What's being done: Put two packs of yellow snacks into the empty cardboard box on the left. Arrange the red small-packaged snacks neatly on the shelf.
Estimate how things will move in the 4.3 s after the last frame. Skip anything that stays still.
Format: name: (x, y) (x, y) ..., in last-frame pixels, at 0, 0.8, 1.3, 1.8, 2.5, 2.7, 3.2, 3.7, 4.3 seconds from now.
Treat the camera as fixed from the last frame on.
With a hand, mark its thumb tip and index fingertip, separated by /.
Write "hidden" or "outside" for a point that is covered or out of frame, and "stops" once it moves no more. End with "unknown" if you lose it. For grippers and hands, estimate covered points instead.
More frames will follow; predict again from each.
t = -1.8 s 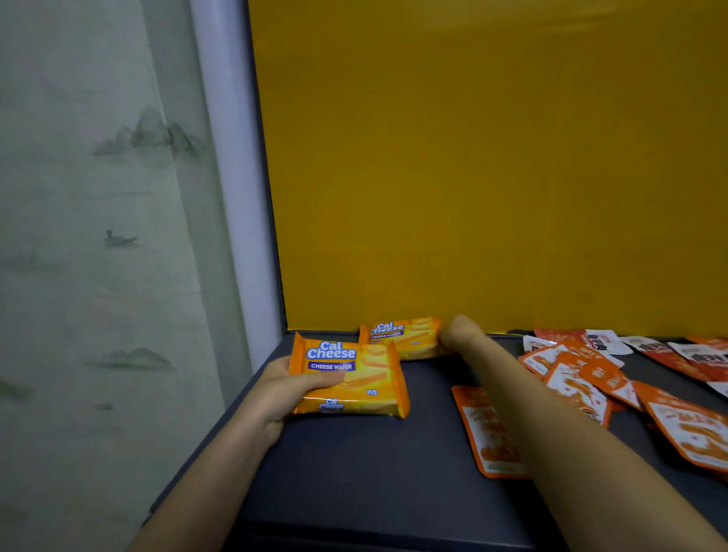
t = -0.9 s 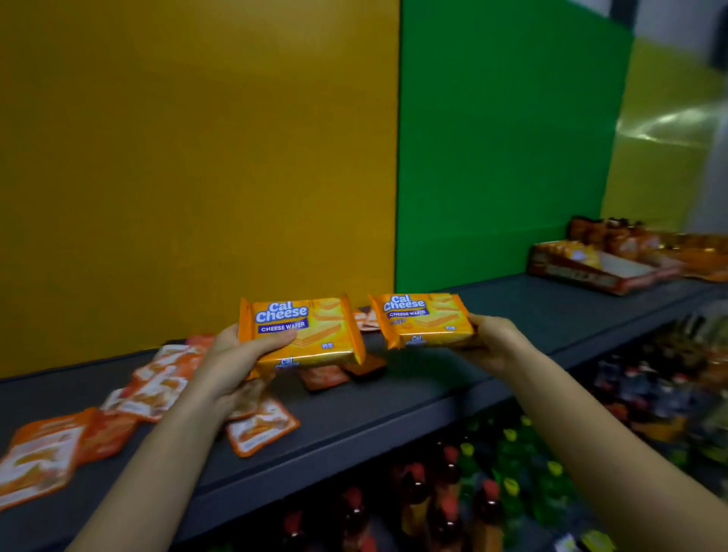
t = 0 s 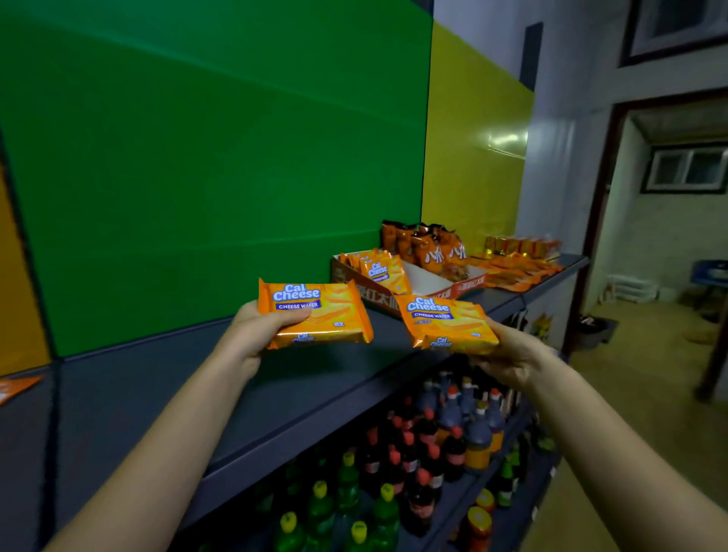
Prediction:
yellow Cal Cheese wafer pack: (314, 313) (401, 262) (388, 269) (399, 261) stops
yellow Cal Cheese wafer pack: (447, 323) (433, 256) (395, 280) (394, 289) (400, 284) (410, 280) stops
left hand: (310, 313)/(303, 303) (394, 262)/(380, 252) (385, 274)/(366, 259) (376, 275)/(371, 262) (379, 263)/(369, 260) (350, 287)/(336, 285) (143, 422)/(104, 430) unknown
right hand: (470, 315)/(465, 323) (465, 240)/(459, 244) (428, 247)/(418, 254) (414, 267)/(412, 253) (410, 264)/(399, 250) (384, 276)/(370, 270) (244, 365)/(216, 355) outside outside

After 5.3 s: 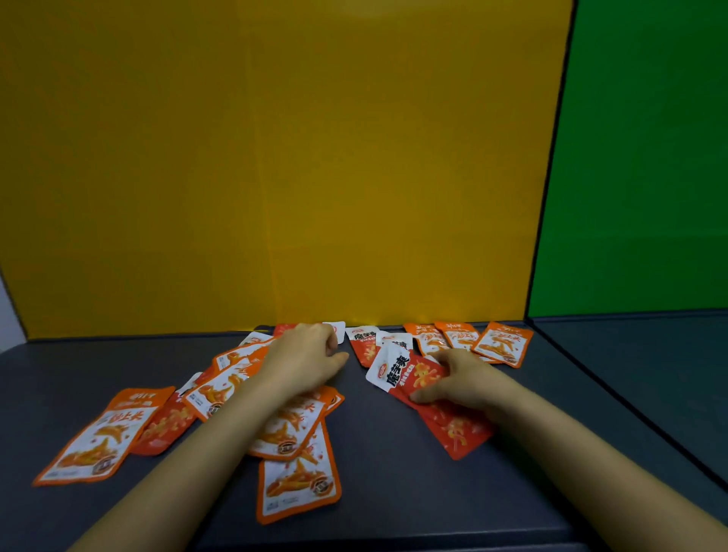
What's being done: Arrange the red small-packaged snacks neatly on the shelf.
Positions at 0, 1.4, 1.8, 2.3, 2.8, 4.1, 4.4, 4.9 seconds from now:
red and white snack packet: (412, 376) (471, 346) (534, 348) outside outside outside stops
red and white snack packet: (453, 423) (484, 395) (540, 403) outside outside outside outside outside
red and white snack packet: (365, 345) (378, 322) (431, 332) outside outside outside outside outside
red and white snack packet: (395, 341) hidden (442, 286) outside outside outside outside outside
left hand: (349, 346)/(335, 344) (399, 322)/(389, 310) (458, 321)/(455, 315) outside outside outside outside outside
right hand: (408, 393)/(420, 364) (461, 343)/(460, 330) (522, 348)/(515, 342) outside outside outside outside outside

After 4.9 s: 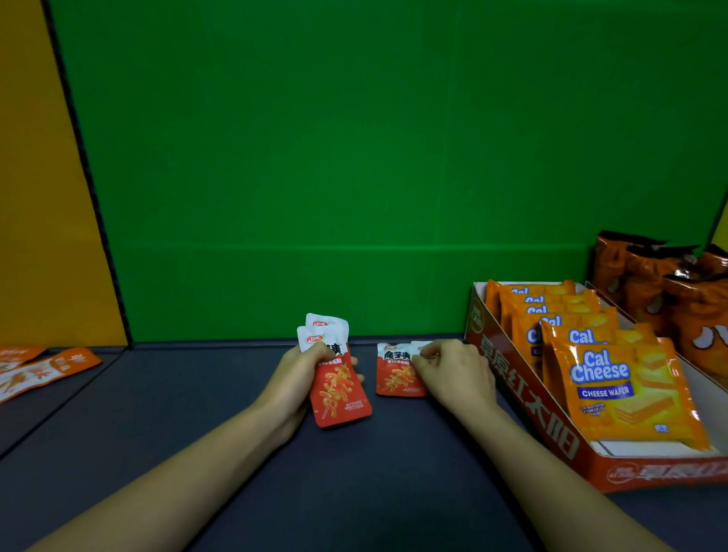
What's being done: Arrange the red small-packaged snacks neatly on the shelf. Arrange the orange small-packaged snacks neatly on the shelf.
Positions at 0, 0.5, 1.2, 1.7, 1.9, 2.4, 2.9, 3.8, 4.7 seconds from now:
red and white snack packet: (334, 377) (356, 385) (376, 455) (366, 458) (365, 457) (373, 448) stops
red and white snack packet: (328, 324) (332, 340) (357, 365) (360, 371) stops
orange and white snack packet: (48, 372) (48, 372) (48, 372) (48, 372) (48, 372) (48, 372) (48, 372) (15, 383) (15, 379)
left hand: (335, 354)/(350, 347) (358, 355)/(358, 348) (355, 361)/(349, 357) (354, 357)/(340, 350) (327, 355)/(321, 352) (48, 506)/(31, 489) outside outside outside
right hand: (415, 348)/(419, 350) (361, 381)/(371, 398) (383, 436)/(398, 463) (379, 439)/(417, 466) (381, 431)/(407, 447) (166, 469)/(174, 447) outside outside/(73, 359) outside

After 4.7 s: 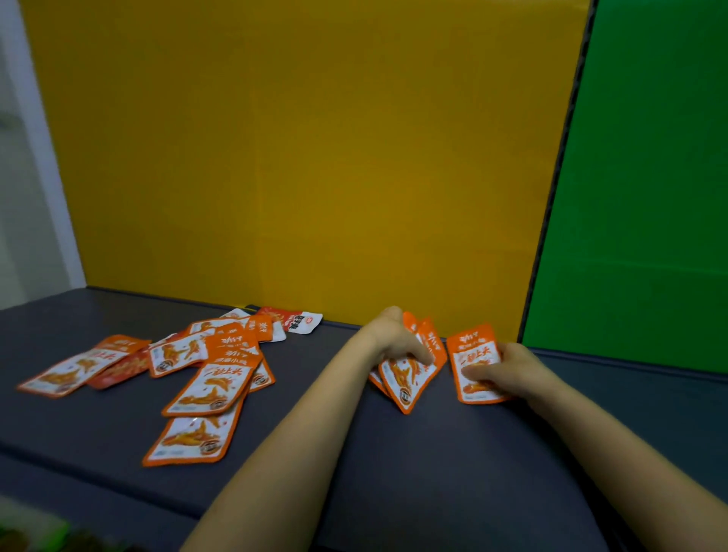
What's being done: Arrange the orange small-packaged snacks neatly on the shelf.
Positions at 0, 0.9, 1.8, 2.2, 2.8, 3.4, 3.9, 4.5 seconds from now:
orange and white snack packet: (478, 365) (268, 393) (374, 380) outside outside (718, 407) outside outside
orange and white snack packet: (407, 370) (205, 390) (268, 343) (517, 382) (648, 416) (630, 393) (647, 391) (676, 401)
orange and white snack packet: (432, 345) (147, 421) (214, 306) (476, 339) (628, 383) (618, 364) (634, 364) (602, 375)
orange and white snack packet: (213, 385) (235, 397) (292, 365) (510, 316) hidden hidden hidden (629, 351)
left hand: (434, 359)/(405, 329) (220, 369)/(199, 362) (272, 325)/(268, 305) (548, 368)/(500, 340) (681, 405)/(609, 375) (660, 378)/(607, 358) (670, 370)/(648, 369) (583, 338)/(575, 346)
right hand: (463, 373)/(472, 367) (250, 394)/(268, 377) (363, 373)/(381, 362) (721, 432)/(717, 420) outside outside (656, 391)/(688, 407) (707, 381)/outside

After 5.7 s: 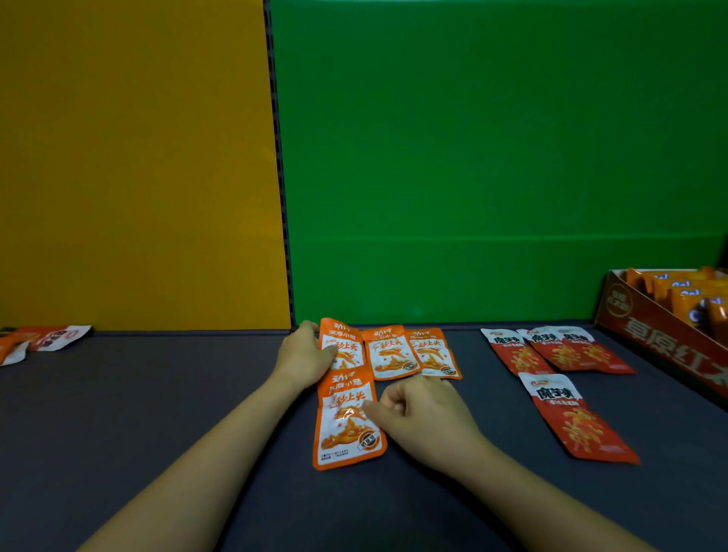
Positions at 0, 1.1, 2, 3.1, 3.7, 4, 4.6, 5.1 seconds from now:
left hand: (335, 342)/(317, 327) outside outside outside outside outside outside outside
right hand: (361, 393)/(399, 424) (2, 440)/(2, 439) outside outside outside outside outside outside

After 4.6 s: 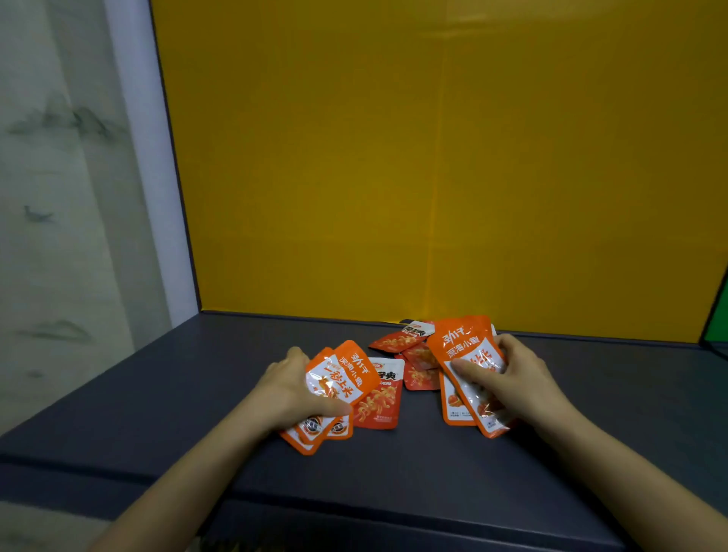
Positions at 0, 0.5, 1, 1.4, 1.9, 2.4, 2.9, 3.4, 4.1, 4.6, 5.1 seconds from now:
orange and white snack packet: (475, 376) (502, 395) outside outside outside outside outside outside outside outside hidden
orange and white snack packet: (456, 405) (473, 417) outside outside outside outside outside outside outside outside outside
orange and white snack packet: (330, 393) (306, 364) (580, 377) outside outside outside outside outside outside outside outside
orange and white snack packet: (296, 437) (266, 415) (632, 473) outside outside outside outside outside outside outside outside
orange and white snack packet: (340, 426) (325, 404) (645, 435) outside hidden hidden hidden hidden outside outside outside
left hand: (351, 409)/(314, 372) (329, 378)/(322, 368) (614, 388)/(603, 381) outside outside outside outside outside outside outside outside
right hand: (451, 358)/(470, 345) (474, 370)/(489, 358) outside outside outside outside outside outside outside outside outside

